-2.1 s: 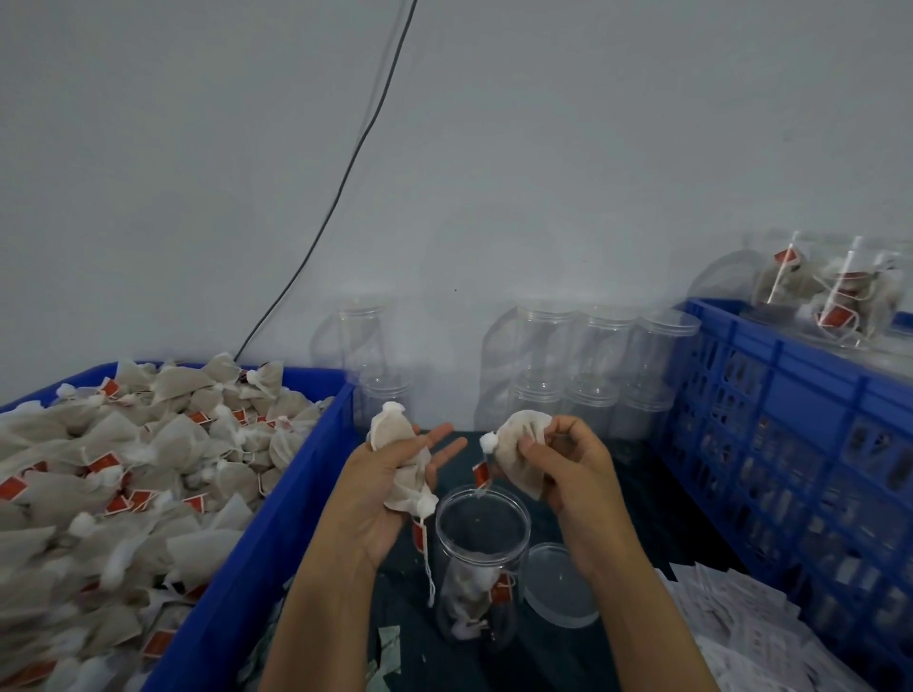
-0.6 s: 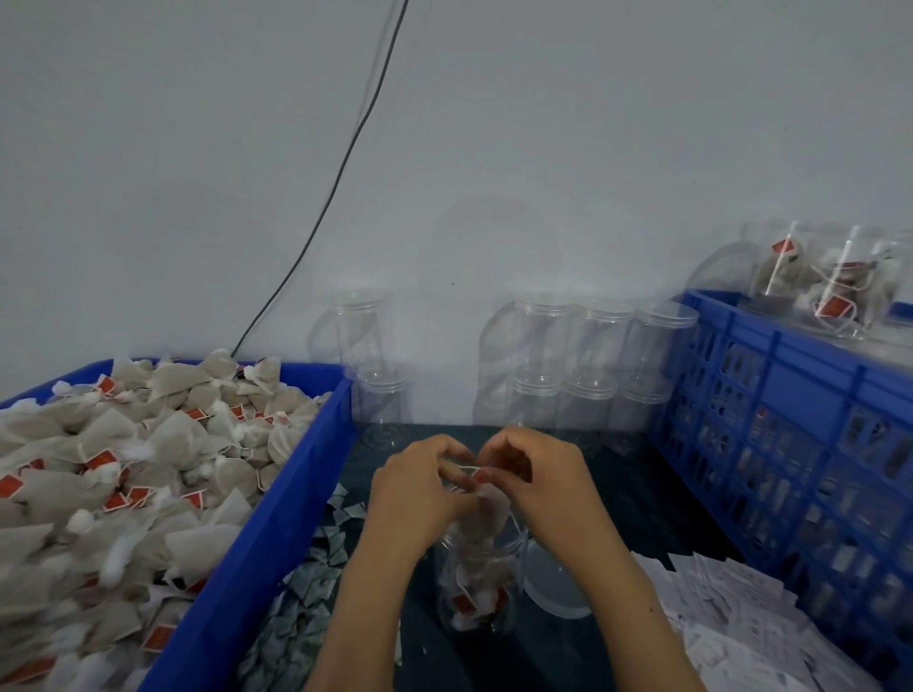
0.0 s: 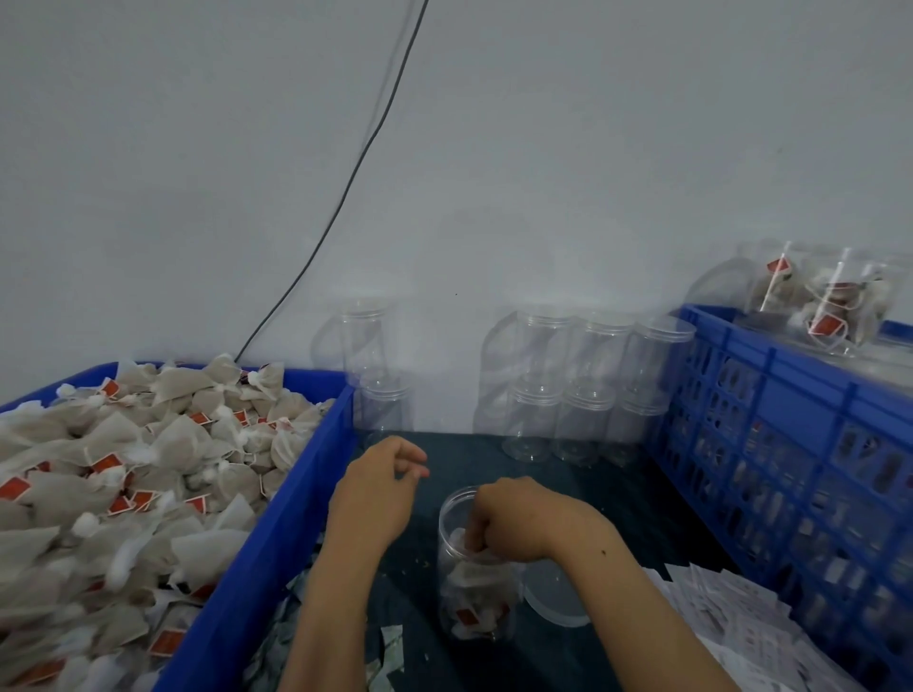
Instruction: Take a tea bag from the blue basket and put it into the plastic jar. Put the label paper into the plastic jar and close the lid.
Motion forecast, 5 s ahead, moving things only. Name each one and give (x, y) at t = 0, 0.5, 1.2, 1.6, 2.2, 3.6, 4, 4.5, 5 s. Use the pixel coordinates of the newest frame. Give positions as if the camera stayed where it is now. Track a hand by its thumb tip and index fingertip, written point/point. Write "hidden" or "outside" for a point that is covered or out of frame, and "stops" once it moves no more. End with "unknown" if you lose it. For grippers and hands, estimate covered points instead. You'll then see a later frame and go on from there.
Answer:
white label paper: hidden hidden hidden hidden (635, 591) (634, 597) (627, 544) (533, 517) (496, 563)
left hand: (414, 462)/(426, 458) (402, 593)/(382, 587) (449, 473)/(434, 482) (460, 493)/(476, 478) (517, 622)/(455, 517) (515, 632)/(458, 522) (517, 634)/(464, 536) (524, 642)/(474, 530) (527, 638)/(478, 528)
right hand: (479, 528)/(470, 536) (601, 502)/(569, 493) (656, 591)/(636, 553) (619, 590)/(630, 569) (655, 594)/(654, 617) (658, 593)/(653, 603) (652, 567)/(645, 559) (561, 517)/(553, 514) (493, 536)/(477, 538)

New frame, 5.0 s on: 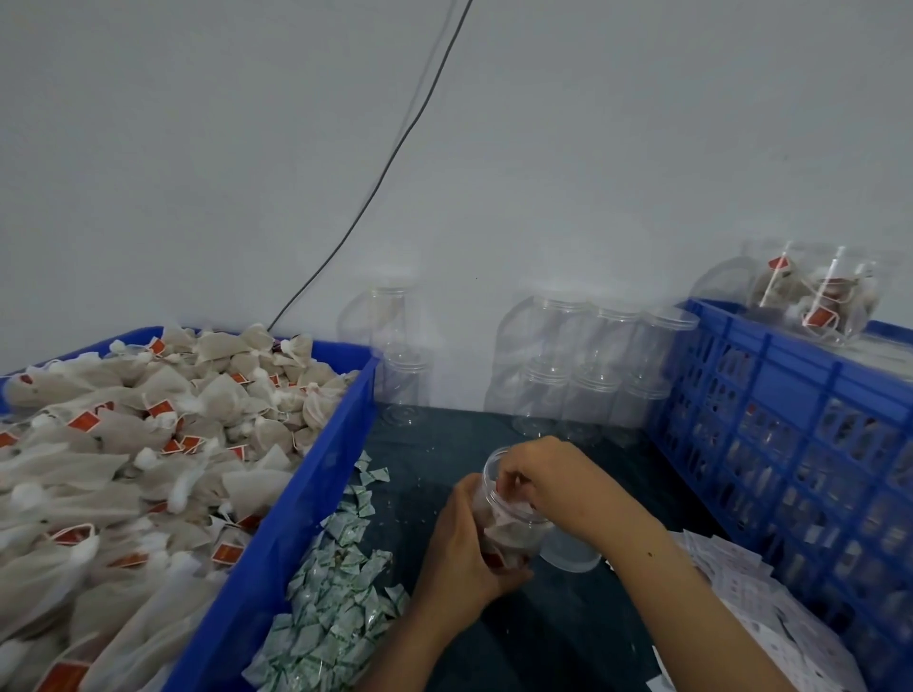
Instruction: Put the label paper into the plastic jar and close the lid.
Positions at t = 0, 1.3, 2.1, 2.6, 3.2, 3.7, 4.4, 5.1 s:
clear plastic jar: (511, 517) (514, 507) (518, 506) (532, 508) (524, 513) (515, 506) (514, 510) (517, 498)
clear round jar lid: (571, 551) (571, 551) (586, 499) (597, 495) (581, 501) (576, 492) (576, 503) (575, 481)
white label paper: (511, 508) (512, 508) (512, 508) (550, 506) hidden hidden hidden hidden
left hand: (537, 571)/(497, 477) (535, 577)/(491, 475) (527, 572)/(500, 468) (541, 573)/(485, 453) (495, 489)/(535, 527) (516, 503)/(500, 498) (504, 500)/(497, 489) (505, 499)/(488, 477)
right hand: (510, 484)/(494, 486) (583, 490)/(585, 460) (566, 523)/(613, 435) (560, 490)/(577, 441) (558, 496)/(555, 443) (564, 497)/(566, 447) (565, 496)/(569, 446) (566, 486)/(577, 439)

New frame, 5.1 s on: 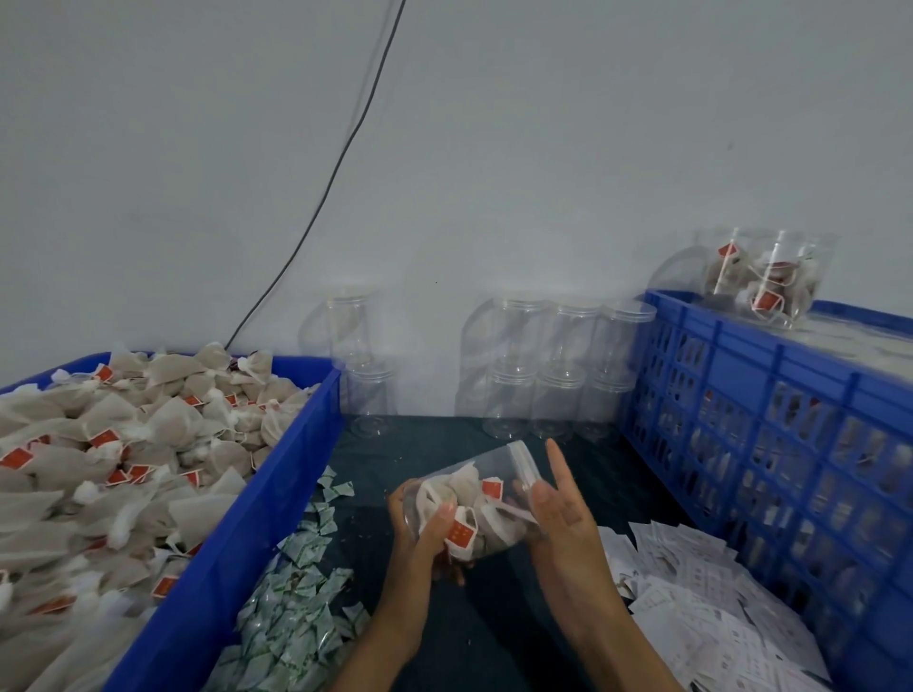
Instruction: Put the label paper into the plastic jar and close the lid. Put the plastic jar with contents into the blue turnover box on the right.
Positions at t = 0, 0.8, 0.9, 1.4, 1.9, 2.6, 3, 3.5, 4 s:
clear plastic jar: (474, 504) (546, 433) (584, 386) (808, 251) (857, 298) (851, 299) (857, 290) (866, 291) (866, 291)
clear round jar lid: (529, 482) (563, 378) (606, 327) (835, 188) (880, 251) (873, 253) (873, 241) (886, 244) (886, 244)
left hand: (458, 506)/(445, 485) (503, 459)/(509, 421) (541, 409)/(543, 373) (768, 295)/(761, 255) (806, 345)/(817, 299) (817, 346)/(811, 328) (756, 318)/(775, 291) (583, 364)/(591, 343) (513, 353)/(479, 334)
right hand: (517, 489)/(532, 439) (525, 444)/(550, 428) (565, 388)/(590, 379) (786, 244)/(820, 248) (830, 298)/(857, 299) (837, 304)/outside (838, 261)/(878, 237) (650, 341)/(652, 326) (541, 358)/(539, 341)

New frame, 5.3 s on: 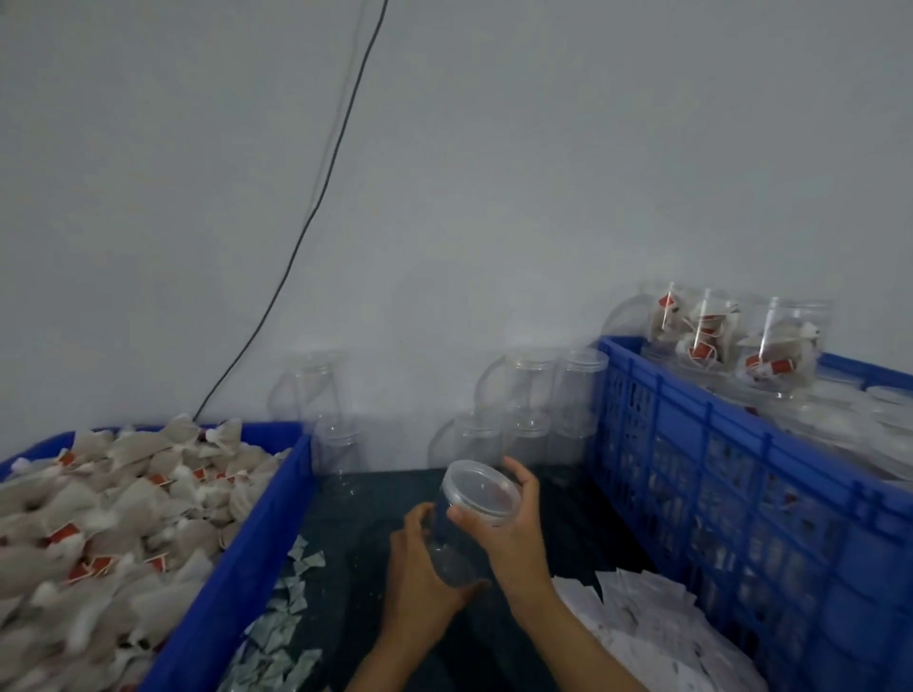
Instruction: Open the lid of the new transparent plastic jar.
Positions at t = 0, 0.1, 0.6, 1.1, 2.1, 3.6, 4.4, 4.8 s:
clear plastic jar: (468, 532) (464, 548) (468, 577) (472, 583) (473, 597) (474, 589) (445, 581) (428, 582)
clear round jar lid: (482, 489) (479, 506) (494, 540) (500, 547) (495, 549) (495, 539) (495, 595) (491, 601)
left hand: (498, 584)/(449, 513) (499, 590)/(447, 537) (488, 653)/(447, 551) (483, 663)/(450, 548) (490, 683)/(467, 574) (482, 666)/(445, 584) (478, 653)/(425, 567) (456, 657)/(417, 562)
right hand: (445, 514)/(498, 458) (441, 527)/(493, 476) (460, 550)/(493, 515) (468, 553)/(480, 519) (477, 575)/(490, 501) (488, 559)/(512, 512) (489, 620)/(488, 534) (462, 622)/(504, 533)

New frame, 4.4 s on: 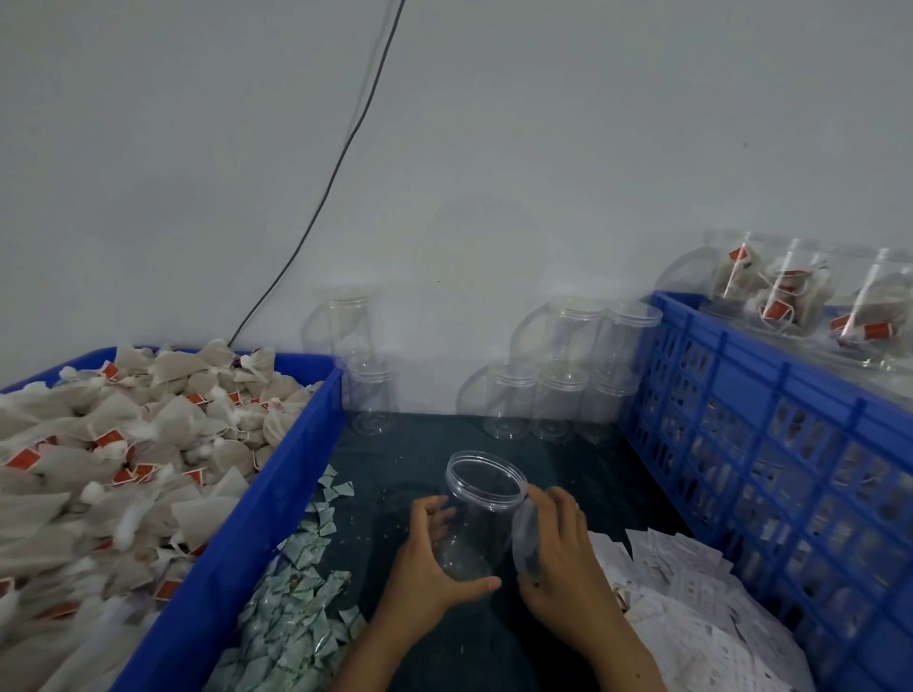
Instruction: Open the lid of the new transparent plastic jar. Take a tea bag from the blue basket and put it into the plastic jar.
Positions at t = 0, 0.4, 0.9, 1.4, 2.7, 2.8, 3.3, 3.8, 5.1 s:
clear plastic jar: (476, 521) (459, 520) stops
clear round jar lid: (526, 539) (521, 544) (534, 560) stops
bunch of tea bags: hidden hidden hidden hidden (112, 469) (127, 471) (154, 465) (159, 456) (142, 450)
bunch of tea bags: hidden hidden hidden hidden hidden hidden hidden (215, 451) (188, 439)
left hand: (506, 592)/(456, 506) (483, 593)/(448, 501) (443, 530)/(410, 471) (333, 454)/(327, 438) (100, 454)/(101, 442) (122, 461)/(124, 450) (173, 482)/(195, 453) (197, 495)/(212, 456) (149, 449)/(147, 440)
right hand: (517, 562)/(522, 481) (490, 562)/(538, 481) (539, 505)/(526, 476) (408, 461)/(378, 443) (220, 496)/(227, 485) (205, 474)/(210, 467) (135, 478)/(165, 467) (219, 445)/(232, 436) (199, 422)/(198, 426)

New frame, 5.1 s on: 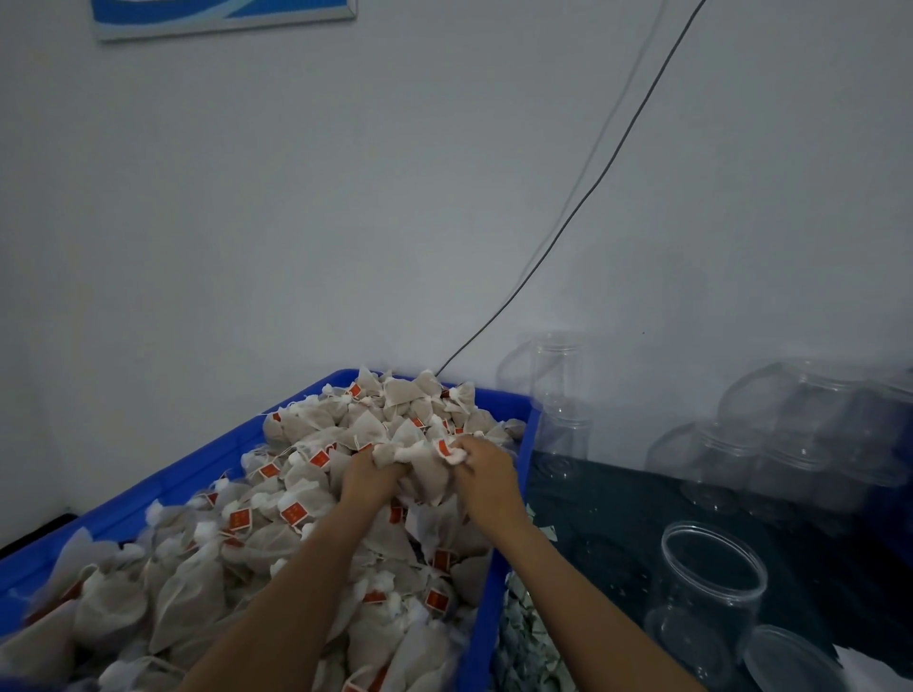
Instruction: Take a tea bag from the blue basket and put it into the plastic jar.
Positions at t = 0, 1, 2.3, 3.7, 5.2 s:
bunch of tea bags: (395, 465) (609, 459) (593, 505) (626, 489) (629, 490)
bunch of tea bags: (439, 464) (806, 534) (733, 528) (710, 613) (710, 628)
left hand: (403, 466)/(397, 457) (615, 450)/(607, 446) (585, 494)/(578, 492) (630, 478)/(625, 470) (639, 471)/(657, 465)
right hand: (450, 450)/(445, 452) (767, 495)/(800, 522) (700, 507)/(707, 499) (688, 554)/(667, 557) (689, 466)/(693, 464)

